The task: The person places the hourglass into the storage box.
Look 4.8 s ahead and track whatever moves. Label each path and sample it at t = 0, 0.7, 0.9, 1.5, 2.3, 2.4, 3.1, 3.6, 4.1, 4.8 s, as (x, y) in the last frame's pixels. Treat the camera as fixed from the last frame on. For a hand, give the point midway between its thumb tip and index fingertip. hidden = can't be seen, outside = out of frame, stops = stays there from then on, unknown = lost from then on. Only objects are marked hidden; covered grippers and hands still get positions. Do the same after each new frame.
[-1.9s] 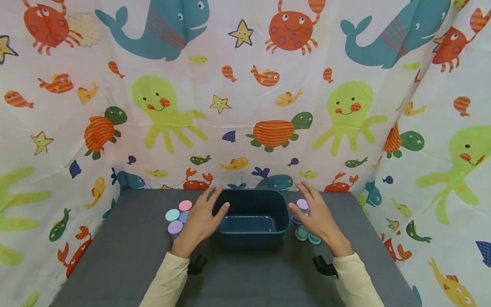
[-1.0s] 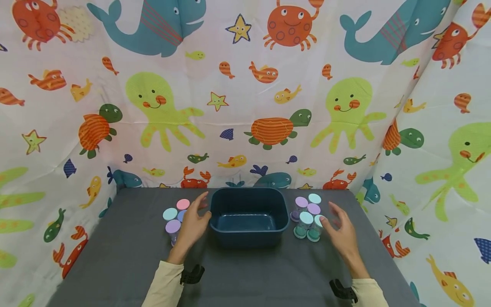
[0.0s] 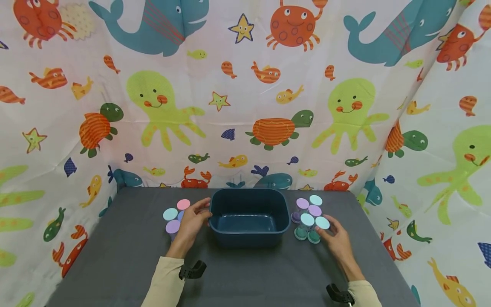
teal hourglass: (318, 230) (320, 230) (326, 228) (321, 216) (289, 200) (284, 199) (253, 200) (240, 204) (231, 208) (226, 216)
right hand: (320, 219) (323, 219) (329, 216) (325, 205) (293, 189) (288, 189) (254, 191) (240, 195) (230, 199) (226, 209)

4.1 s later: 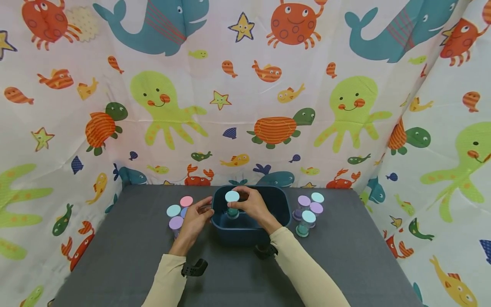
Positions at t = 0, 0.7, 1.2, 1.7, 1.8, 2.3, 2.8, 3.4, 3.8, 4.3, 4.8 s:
right hand: (232, 197) (228, 206) (229, 205) (231, 202) (233, 199) (243, 193) (253, 191) (274, 188) (290, 188) (307, 193) (316, 205)

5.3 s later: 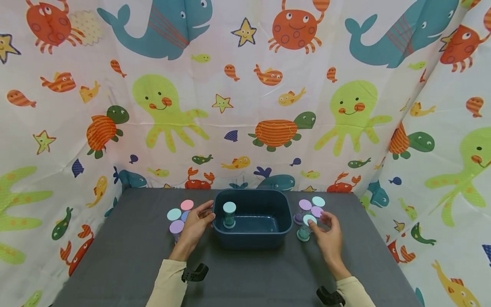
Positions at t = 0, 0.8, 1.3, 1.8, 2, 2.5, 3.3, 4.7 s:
teal hourglass: (306, 228) (307, 228) (307, 228) (307, 229) (307, 229) (311, 226) (313, 211) (261, 203)
right hand: (316, 215) (312, 218) (310, 219) (310, 220) (310, 220) (315, 216) (318, 200) (263, 193)

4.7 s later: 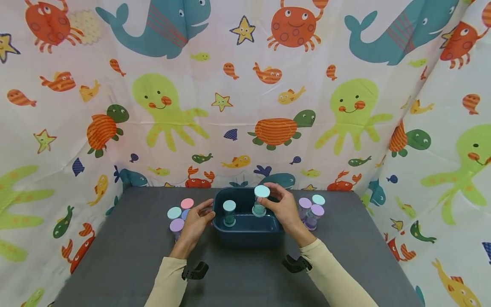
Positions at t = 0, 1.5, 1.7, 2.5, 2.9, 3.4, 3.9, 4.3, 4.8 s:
teal hourglass: (260, 201) (245, 210) stops
right hand: (262, 191) (246, 202) (245, 204) (245, 205) (246, 199) (261, 188) (286, 184) (313, 186) (323, 198)

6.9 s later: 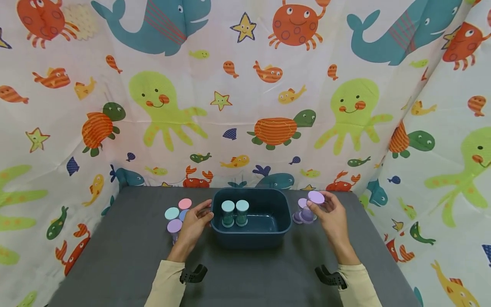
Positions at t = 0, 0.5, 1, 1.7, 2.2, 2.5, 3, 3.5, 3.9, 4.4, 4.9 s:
purple hourglass: (311, 206) (305, 198) (292, 200) (276, 203) (269, 205) (266, 206) (263, 208) (260, 209) (257, 211) stops
right hand: (314, 196) (306, 189) (295, 190) (278, 193) (270, 195) (268, 198) (264, 199) (261, 202) (259, 204) stops

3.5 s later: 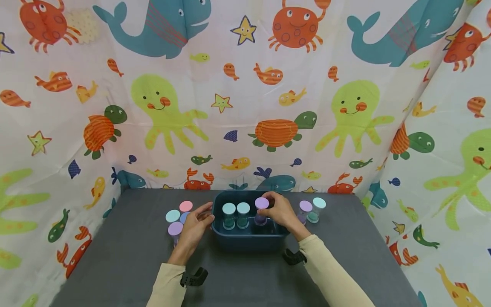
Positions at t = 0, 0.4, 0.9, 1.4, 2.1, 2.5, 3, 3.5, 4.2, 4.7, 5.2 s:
right hand: (262, 204) (260, 206) (257, 209) (258, 208) (262, 198) (272, 188) (290, 183) (307, 184) (324, 190) (325, 194) (321, 196)

